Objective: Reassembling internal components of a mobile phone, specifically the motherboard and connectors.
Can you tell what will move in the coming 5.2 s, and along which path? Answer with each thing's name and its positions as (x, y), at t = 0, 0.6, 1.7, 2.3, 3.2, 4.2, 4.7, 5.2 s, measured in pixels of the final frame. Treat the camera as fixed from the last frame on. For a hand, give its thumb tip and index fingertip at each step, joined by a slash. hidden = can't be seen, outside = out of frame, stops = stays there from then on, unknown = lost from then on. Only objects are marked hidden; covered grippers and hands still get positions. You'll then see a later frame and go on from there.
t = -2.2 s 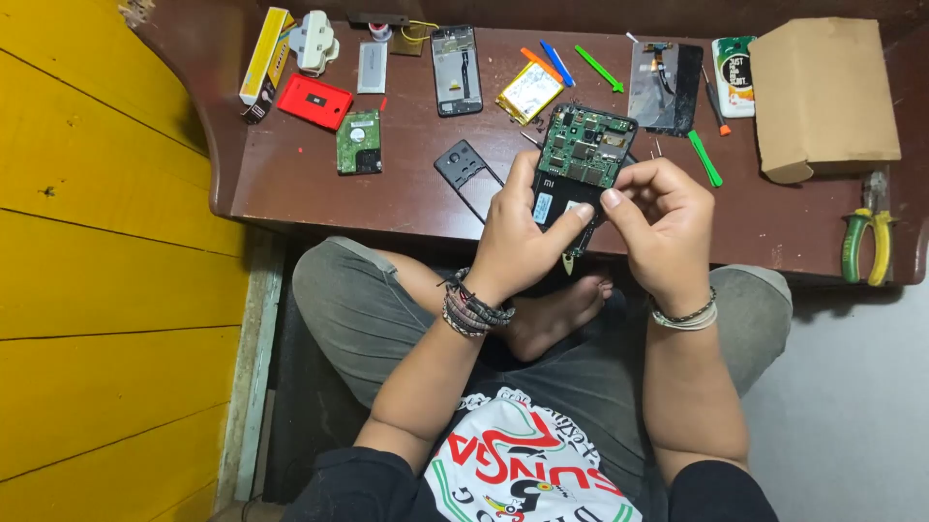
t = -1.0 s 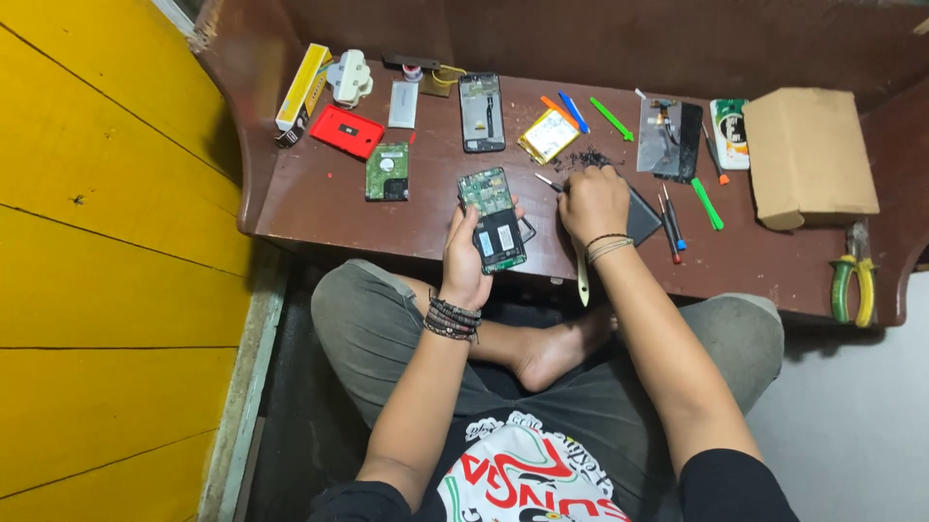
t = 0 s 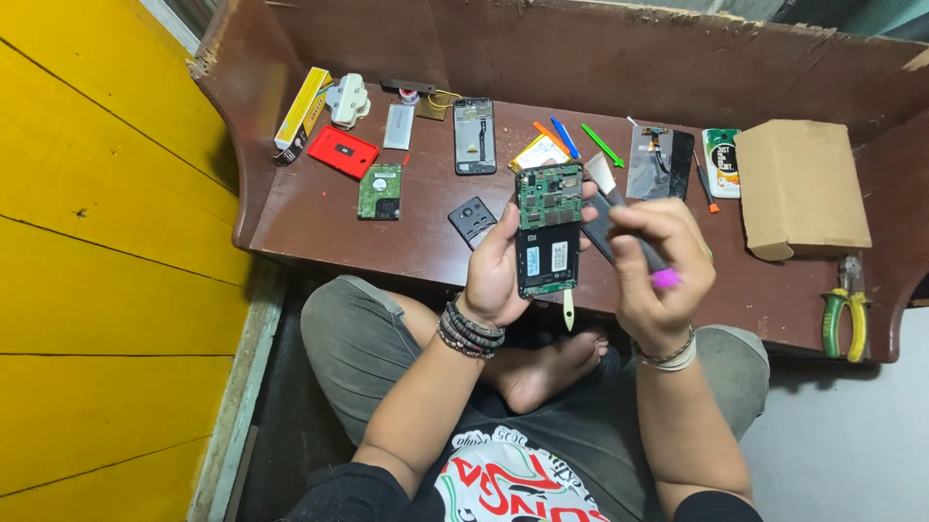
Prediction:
opened phone with exposed green motherboard: (549, 229) (559, 248) (559, 252) (560, 256) (544, 247) (547, 252) stops
black screwdriver with purple cap: (637, 242) (654, 257) (647, 251) (650, 237) (624, 217) (628, 221) (629, 219) (651, 216)
left hand: (510, 203)/(546, 168) (520, 223)/(558, 178) (525, 234)/(560, 188) (536, 238)/(564, 194) (511, 227)/(540, 200) (516, 226)/(543, 201) (514, 219)/(553, 203) (516, 223)/(564, 202)
right hand: (614, 234)/(614, 210) (629, 249)/(629, 242) (621, 236)/(629, 235) (645, 227)/(664, 207) (618, 218)/(622, 211) (627, 218)/(625, 213) (625, 215)/(631, 212) (655, 228)/(683, 212)

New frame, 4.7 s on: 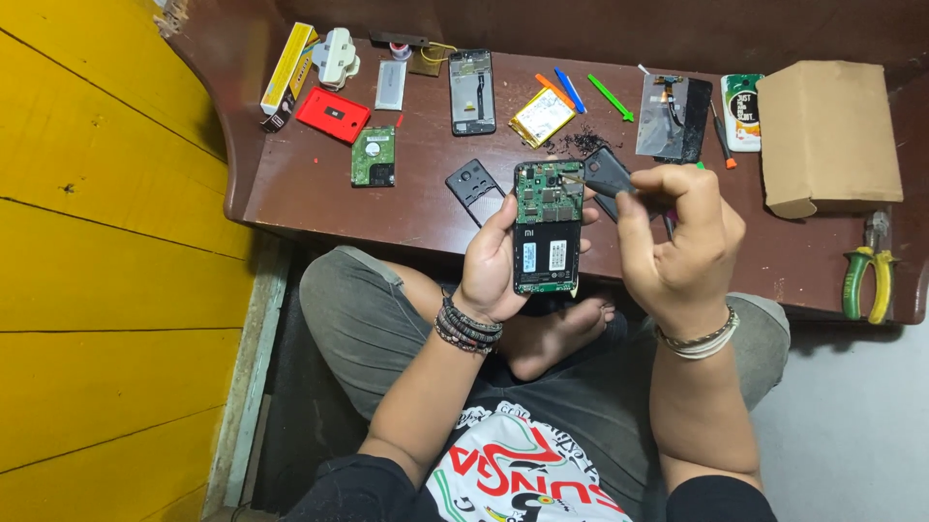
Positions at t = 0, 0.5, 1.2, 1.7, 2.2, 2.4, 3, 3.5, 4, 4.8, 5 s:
black screwdriver with purple cap: (631, 191) (655, 188) (644, 206) (639, 208) (642, 187) (641, 187) (639, 192) (629, 190) (628, 187) stops
left hand: (510, 191)/(552, 174) (512, 196)/(563, 173) (516, 200)/(557, 169) (515, 208)/(543, 176) (512, 196)/(549, 167) (511, 196)/(549, 168) (519, 198)/(552, 168) (514, 198)/(546, 165) (517, 198)/(551, 166) (528, 196)/(558, 169) (533, 193)/(563, 166)
right hand: (628, 186)/(634, 182) (660, 200)/(692, 182) (645, 215)/(660, 202) (630, 199)/(639, 202) (648, 185)/(660, 181) (648, 186)/(661, 181) (641, 189)/(651, 183) (635, 188)/(634, 184) (634, 187)/(636, 184) (619, 186)/(621, 181) (634, 189)/(634, 184)

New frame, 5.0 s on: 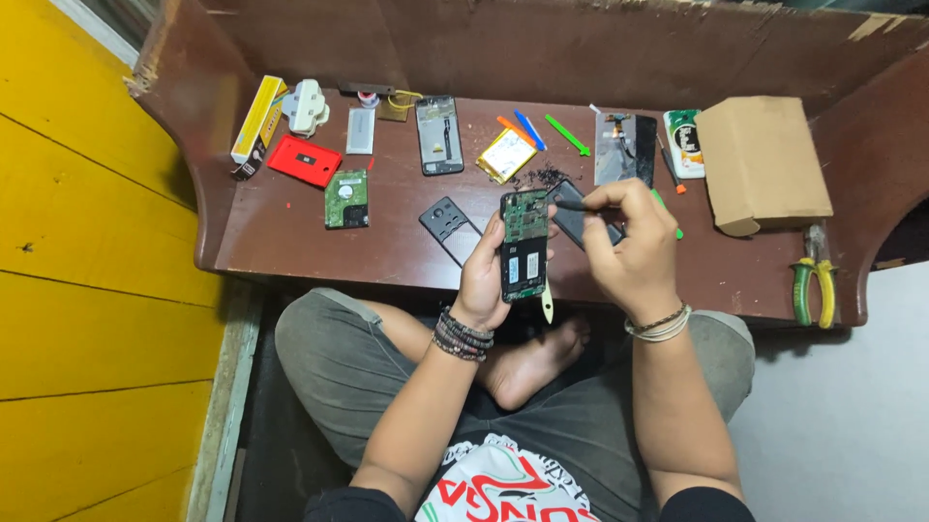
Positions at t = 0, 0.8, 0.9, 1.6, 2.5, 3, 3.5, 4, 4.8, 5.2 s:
opened phone with exposed green motherboard: (524, 244) (529, 239) (529, 240) (527, 241) (517, 248) (521, 248) (520, 248) (520, 248) (431, 224) (401, 240)
black screwdriver with purple cap: (589, 209) (603, 207) (604, 207) (606, 208) (613, 208) (612, 206) (610, 207) (613, 208) (606, 204) (560, 222)
left hand: (498, 221)/(524, 194) (502, 218)/(532, 186) (504, 218)/(532, 187) (502, 219)/(531, 187) (489, 214)/(545, 188) (496, 214)/(547, 190) (498, 214)/(545, 189) (490, 214)/(545, 187) (389, 197)/(432, 171) (355, 215)/(407, 191)
right hand: (589, 212)/(588, 208) (617, 205)/(620, 207) (616, 206)/(620, 207) (619, 207)/(623, 208) (623, 209)/(629, 210) (619, 209)/(626, 208) (618, 211)/(625, 208) (626, 208)/(631, 208) (618, 204)/(622, 197) (573, 222)/(572, 214)

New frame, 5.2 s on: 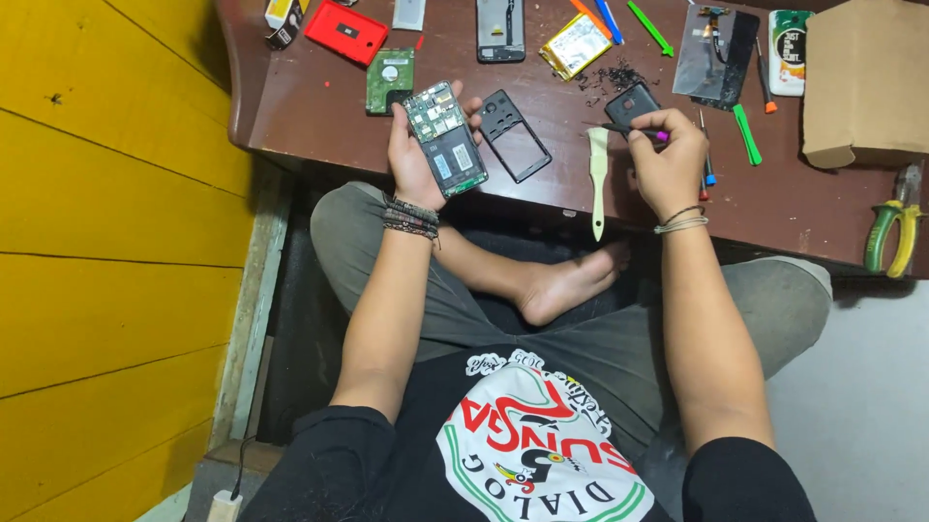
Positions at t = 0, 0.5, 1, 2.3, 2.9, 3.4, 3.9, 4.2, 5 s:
opened phone with exposed green motherboard: (444, 139) (436, 156) (437, 158) (411, 154) (413, 155) (416, 155) (419, 158) (490, 150) (488, 154)
black screwdriver with purple cap: (633, 130) (580, 145) (557, 130) stops
small pale yellow-green brush: (598, 180) (598, 180) (594, 175) (631, 163) stops
left hand: (397, 103)/(457, 81) (388, 113)/(452, 102) (391, 115)/(456, 106) (354, 125)/(412, 96) (359, 122)/(420, 97) (363, 121)/(424, 100) (367, 121)/(426, 101) (443, 102)/(507, 95) (445, 104)/(509, 103)
right hand: (638, 138)/(638, 129) (582, 154)/(585, 144) (598, 209)/(612, 205) (509, 200)/(516, 165) (498, 149)/(498, 133) (496, 123)/(505, 124) (642, 113)/(654, 116) (674, 140)/(680, 144) (662, 152)/(671, 151)

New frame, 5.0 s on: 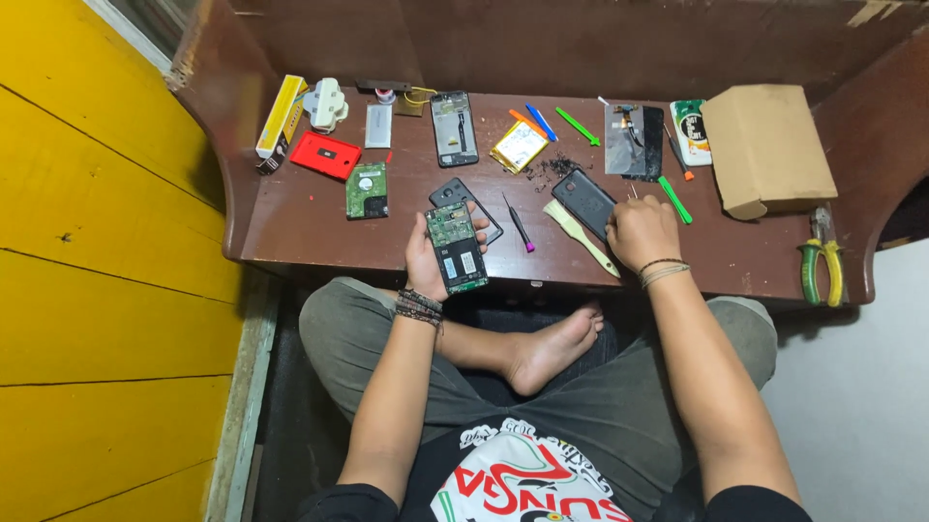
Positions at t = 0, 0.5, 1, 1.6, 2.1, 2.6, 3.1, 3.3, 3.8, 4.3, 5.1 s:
opened phone with exposed green motherboard: (457, 248) (459, 244) (509, 212) (552, 246) (561, 268) (545, 268) (535, 271) (530, 270) (523, 266) (519, 252) (429, 236)
left hand: (415, 211)/(470, 203) (416, 208)/(471, 200) (457, 168)/(528, 154) (503, 197)/(561, 189) (546, 220)/(585, 209) (530, 214)/(562, 233) (527, 215)/(557, 236) (521, 217)/(549, 232) (511, 214)/(538, 232) (497, 200)/(536, 198) (378, 207)/(420, 180)
right hand: (611, 227)/(619, 225) (607, 226)/(615, 224) (572, 174)/(567, 161) (596, 212)/(595, 186) (591, 207)/(590, 204) (579, 220)/(578, 217) (572, 224)/(568, 224) (564, 215)/(562, 218) (551, 221)/(557, 221) (578, 208)/(571, 204) (515, 257)/(522, 234)

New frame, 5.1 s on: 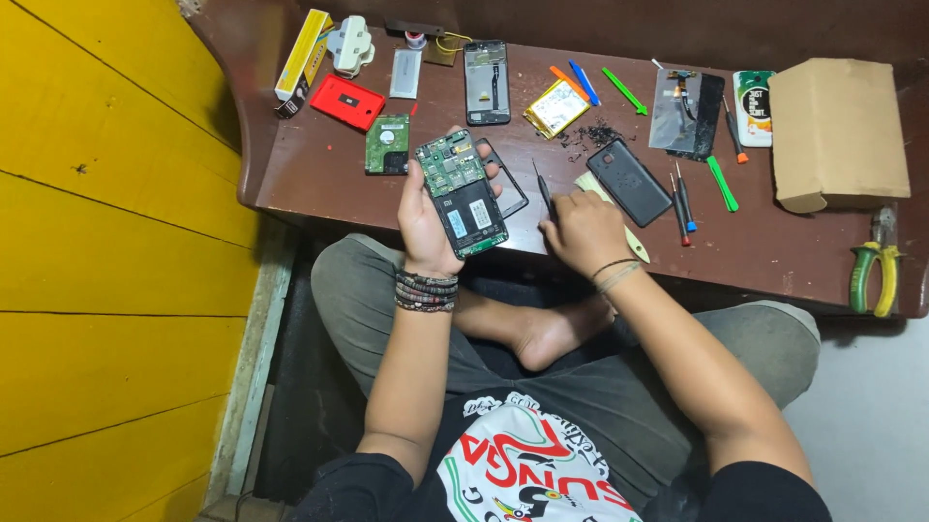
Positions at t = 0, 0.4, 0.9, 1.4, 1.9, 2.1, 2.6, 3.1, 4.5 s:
opened phone with exposed green motherboard: (462, 194) (464, 197) (478, 194) (520, 199) (534, 215) (536, 215) (537, 215) (535, 213) (615, 220)
black screwdriver with purple cap: (546, 194) (564, 179) (636, 169) (579, 210) (588, 203) stops
black screwdriver with blue cap: (685, 199) (685, 199) (685, 199) (685, 199) (685, 199) (685, 199) (694, 194) (692, 195) (738, 178)
left hand: (410, 157)/(457, 131) (413, 159)/(461, 136) (426, 152)/(480, 133) (479, 156)/(531, 146) (494, 167)/(548, 168) (497, 168)/(550, 170) (497, 166)/(551, 168) (496, 164)/(550, 167) (595, 176)/(644, 148)
right hand: (548, 226)/(558, 201) (580, 200)/(576, 185) (613, 193)/(616, 173) (577, 229)/(579, 219) (624, 203)/(637, 196) (705, 201)/(707, 203) (704, 209)/(702, 206) (705, 215)/(702, 212) (720, 184)/(712, 175)

